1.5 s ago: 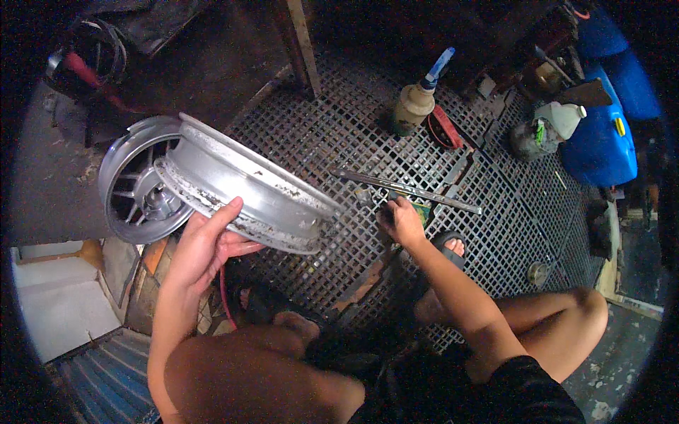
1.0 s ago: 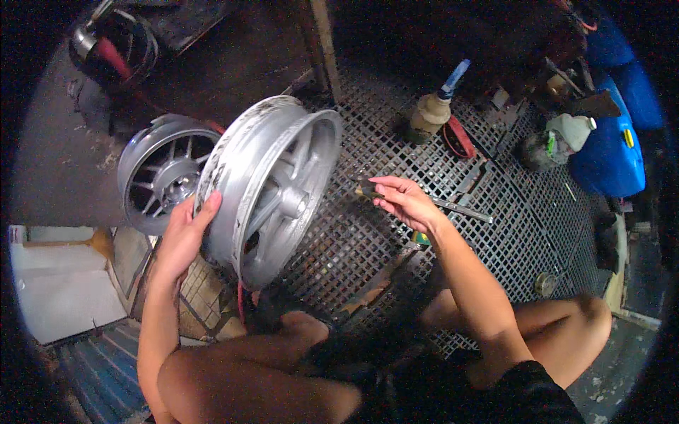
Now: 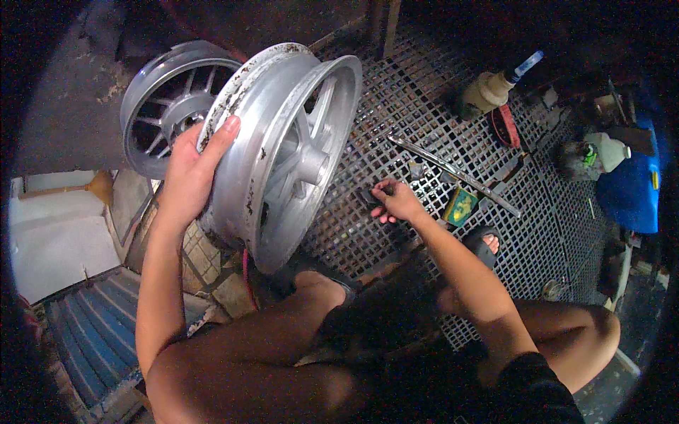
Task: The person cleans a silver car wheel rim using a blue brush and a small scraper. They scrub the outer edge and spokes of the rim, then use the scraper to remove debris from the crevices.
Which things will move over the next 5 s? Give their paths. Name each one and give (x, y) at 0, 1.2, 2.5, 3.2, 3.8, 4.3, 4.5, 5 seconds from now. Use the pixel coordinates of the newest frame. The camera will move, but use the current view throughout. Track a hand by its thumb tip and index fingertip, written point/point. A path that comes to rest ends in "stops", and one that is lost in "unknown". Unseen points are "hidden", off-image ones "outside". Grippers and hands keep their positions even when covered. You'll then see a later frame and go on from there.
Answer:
silver spoked wheel rim with flaking edge: (280, 157) (271, 151) (278, 147) (293, 117) (304, 129) (304, 122) (300, 122) (305, 109)
small dark abrasive scraping pad: (372, 196) (315, 192) hidden hidden hidden hidden (291, 176) hidden
left hand: (235, 121)/(243, 130) (239, 119)/(245, 126) (236, 98)/(245, 117) (247, 153)/(243, 152) (290, 85)/(281, 76) (260, 115)/(262, 114) (256, 120)/(260, 120) (250, 116)/(237, 112)
right hand: (377, 190)/(380, 186) (324, 207)/(318, 194) (313, 270)/(291, 247) (317, 227)/(301, 213) (322, 239)/(306, 228) (309, 209)/(296, 195) (315, 208)/(295, 196) (308, 205)/(290, 190)

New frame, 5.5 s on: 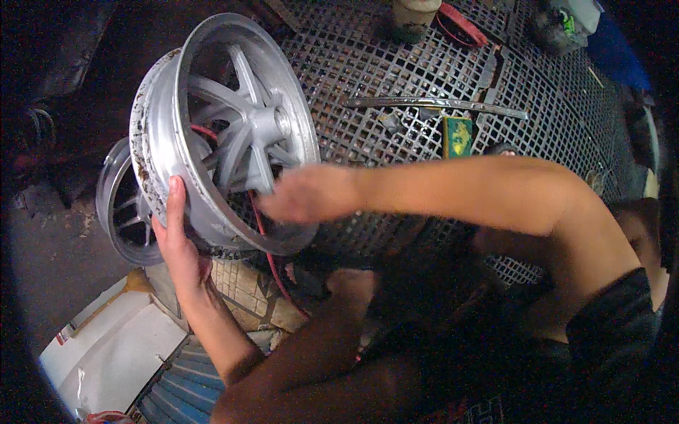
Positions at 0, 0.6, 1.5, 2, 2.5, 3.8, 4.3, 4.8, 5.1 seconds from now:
small dark abrasive scraping pad: hidden (281, 209) (268, 205) (281, 207) (272, 187) (282, 202) (279, 191) (280, 199) (283, 202)
left hand: (172, 184)/(172, 175) (167, 196)/(181, 182) (182, 203)/(198, 196) (184, 207)/(208, 199) (182, 207)/(206, 201) (187, 206)/(208, 196) (186, 205)/(205, 196) (188, 205)/(205, 193) (191, 208)/(205, 199)
right hand: (290, 209)/(270, 203) (278, 210)/(293, 198) (275, 207)/(297, 203) (275, 207)/(301, 203) (270, 195)/(300, 191) (279, 207)/(312, 200) (277, 203)/(304, 190) (274, 196)/(298, 180) (280, 202)/(308, 193)

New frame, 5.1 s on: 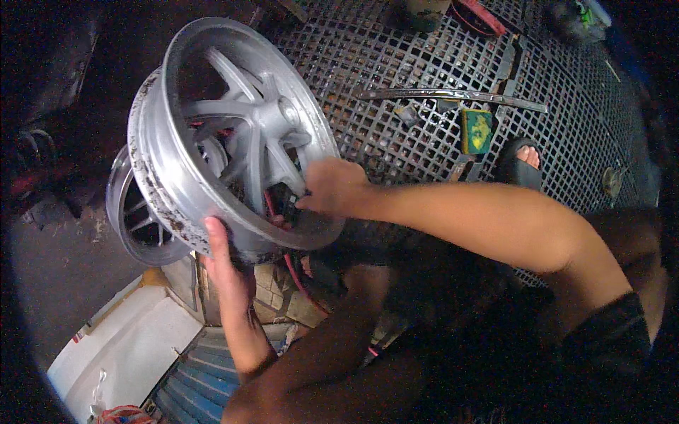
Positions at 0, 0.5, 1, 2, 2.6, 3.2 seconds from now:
small dark abrasive scraping pad: (296, 200) (284, 188) (278, 167) (283, 176) (351, 157) (355, 165)
left hand: (199, 216)/(214, 202) (200, 219)/(218, 203) (198, 221)/(221, 205) (200, 221)/(216, 203) (210, 252)/(231, 225) (286, 189)/(286, 185)
right hand: (293, 201)/(322, 190) (283, 198)/(312, 182) (273, 182)/(307, 170) (282, 189)/(315, 182) (337, 156)/(361, 175) (344, 165)/(350, 169)

